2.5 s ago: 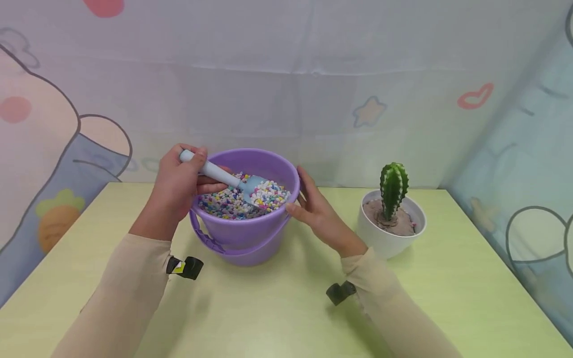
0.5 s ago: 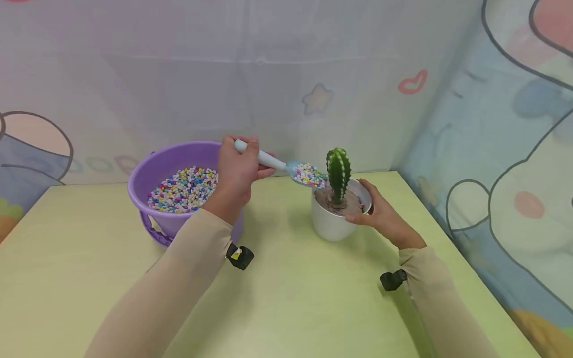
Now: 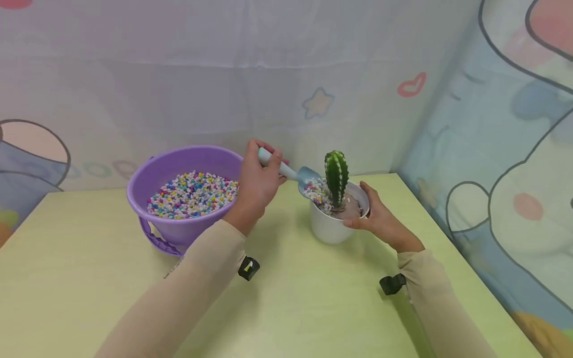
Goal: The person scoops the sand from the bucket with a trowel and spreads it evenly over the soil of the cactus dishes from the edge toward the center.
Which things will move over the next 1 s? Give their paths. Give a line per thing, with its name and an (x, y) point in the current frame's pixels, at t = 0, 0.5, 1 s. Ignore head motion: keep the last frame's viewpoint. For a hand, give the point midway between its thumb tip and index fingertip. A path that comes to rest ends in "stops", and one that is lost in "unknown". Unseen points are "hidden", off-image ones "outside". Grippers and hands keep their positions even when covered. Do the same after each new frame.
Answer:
left hand: (277, 153) (299, 168) (282, 170)

